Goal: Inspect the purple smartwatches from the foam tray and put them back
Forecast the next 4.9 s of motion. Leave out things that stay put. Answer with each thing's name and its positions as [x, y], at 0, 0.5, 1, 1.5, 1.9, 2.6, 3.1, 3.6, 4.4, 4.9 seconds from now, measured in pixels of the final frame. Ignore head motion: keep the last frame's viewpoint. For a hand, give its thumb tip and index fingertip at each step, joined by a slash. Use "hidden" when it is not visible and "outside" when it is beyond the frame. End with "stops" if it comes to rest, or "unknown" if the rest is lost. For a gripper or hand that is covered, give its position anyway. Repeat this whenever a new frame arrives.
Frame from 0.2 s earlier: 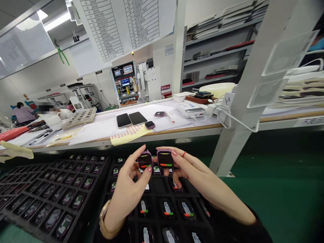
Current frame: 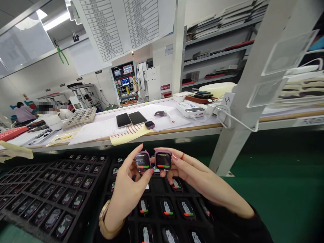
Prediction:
purple smartwatch: [143, 161] [143, 161] [145, 162] [147, 163] [144, 164] [156, 178] [160, 182] [161, 183] hidden hidden
purple smartwatch: [163, 160] [162, 160] [163, 161] [163, 162] [163, 162] [199, 183] hidden hidden [194, 189] [194, 189]
left hand: [152, 168]/[140, 145] [152, 167]/[142, 146] [148, 165]/[145, 148] [150, 167]/[148, 149] [149, 162]/[146, 152] [163, 189]/[159, 171] [166, 183]/[163, 177] [166, 187]/[163, 181] [131, 180]/[130, 177] [131, 181]/[130, 179]
right hand: [169, 153]/[155, 149] [161, 166]/[153, 150] [162, 160]/[154, 154] [161, 165]/[154, 153] [161, 165]/[153, 154] [192, 187]/[190, 182] [182, 180]/[175, 175] [173, 184]/[167, 180] [144, 183]/[147, 183] [141, 181]/[143, 179]

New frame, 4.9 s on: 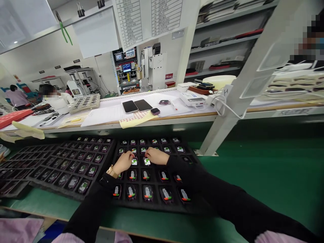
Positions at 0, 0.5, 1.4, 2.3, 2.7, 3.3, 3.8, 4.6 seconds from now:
purple smartwatch: [147, 161] [147, 161] [144, 158] [147, 155] [146, 157] [148, 163] [141, 165] [124, 174]
left hand: [136, 157]/[134, 156] [147, 168]/[150, 155] [138, 158]/[136, 155] [152, 161]/[148, 148] [146, 160]/[148, 150] [146, 167]/[151, 156] [135, 167]/[142, 161] [131, 178]/[125, 165]
right hand: [144, 158]/[145, 156] [144, 158]/[145, 158] [139, 151]/[141, 156] [149, 156]/[147, 157] [150, 157]/[151, 154] [149, 163]/[154, 158] [144, 162]/[146, 159] [131, 159]/[132, 157]

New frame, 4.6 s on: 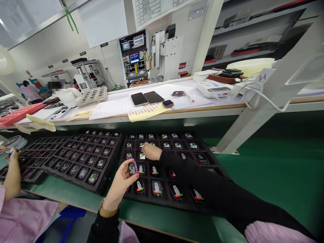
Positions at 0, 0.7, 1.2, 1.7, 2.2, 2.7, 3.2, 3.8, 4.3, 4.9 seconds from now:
purple smartwatch: [132, 168] [131, 167] [148, 176] [148, 171] [147, 165] [149, 168] [140, 167] [138, 164] [157, 149] [169, 133]
purple smartwatch: [142, 156] [142, 153] [154, 157] [153, 168] [151, 177] [150, 176] [149, 176] [151, 171] [168, 143] [182, 133]
left hand: [140, 173]/[134, 160] [140, 169]/[133, 159] [150, 182]/[151, 168] [154, 173]/[155, 154] [143, 162]/[149, 160] [147, 168]/[151, 161] [135, 164]/[143, 159] [135, 165]/[139, 156] [165, 156]/[159, 138] [171, 133]/[171, 125]
right hand: [139, 154]/[140, 151] [138, 149]/[142, 152] [149, 150]/[156, 157] [148, 158]/[152, 159] [153, 167]/[151, 166] [152, 167]/[157, 163] [148, 167]/[147, 165] [149, 180]/[144, 167] [165, 152]/[161, 136] [182, 127]/[173, 131]

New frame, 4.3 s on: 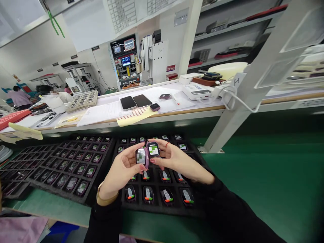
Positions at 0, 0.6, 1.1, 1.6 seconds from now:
purple smartwatch: [142, 157] [154, 138] [161, 139] [161, 140]
purple smartwatch: [153, 149] [167, 138] [171, 136] [171, 136]
left hand: [148, 164]/[144, 144] [156, 138]/[156, 131] [160, 140]/[162, 129] [160, 141]/[165, 130]
right hand: [149, 159]/[147, 141] [165, 132]/[159, 135] [166, 133]/[161, 134] [168, 133]/[163, 134]

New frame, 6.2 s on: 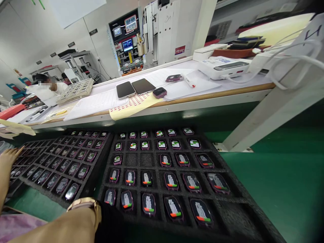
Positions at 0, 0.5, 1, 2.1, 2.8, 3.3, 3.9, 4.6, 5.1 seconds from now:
purple smartwatch: hidden [131, 171] [147, 139] [149, 137] [150, 136] [151, 136] [154, 137] [152, 139] [127, 155]
purple smartwatch: hidden [194, 128] [172, 139] [176, 137] [175, 136] [174, 136] [176, 136] [174, 136] [162, 148]

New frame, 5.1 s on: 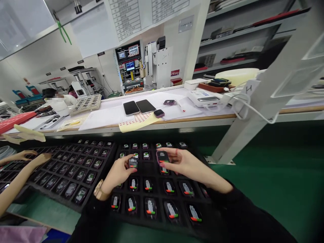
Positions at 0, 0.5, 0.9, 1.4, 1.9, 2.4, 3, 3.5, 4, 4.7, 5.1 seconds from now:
purple smartwatch: [163, 157] [147, 167] [148, 168] [148, 168] [148, 168] [148, 168] hidden hidden hidden hidden hidden
purple smartwatch: [123, 167] [123, 167] [123, 167] [123, 167] [123, 166] [136, 166] [153, 169] [150, 139] [163, 136] [159, 154] [161, 155]
purple smartwatch: hidden [187, 156] [187, 156] [187, 156] [187, 155] [188, 154] [187, 147] [205, 146] [201, 140] [181, 149] [180, 149]
left hand: [135, 169]/[134, 155] [136, 172]/[137, 162] [131, 171]/[133, 159] [126, 171]/[123, 160] [128, 174]/[126, 161] [138, 171]/[135, 158] [150, 176]/[147, 159] [151, 165]/[145, 138] [160, 155]/[153, 136] [169, 155]/[165, 142] [168, 155]/[168, 144]
right hand: [158, 163]/[155, 151] [142, 173]/[141, 166] [152, 163]/[150, 159] [186, 151]/[190, 153] [183, 149]/[186, 151] [181, 150]/[184, 153] [180, 142]/[183, 145] [200, 145]/[187, 144] [196, 136]/[183, 140] [177, 144]/[167, 142] [177, 145]/[163, 138]

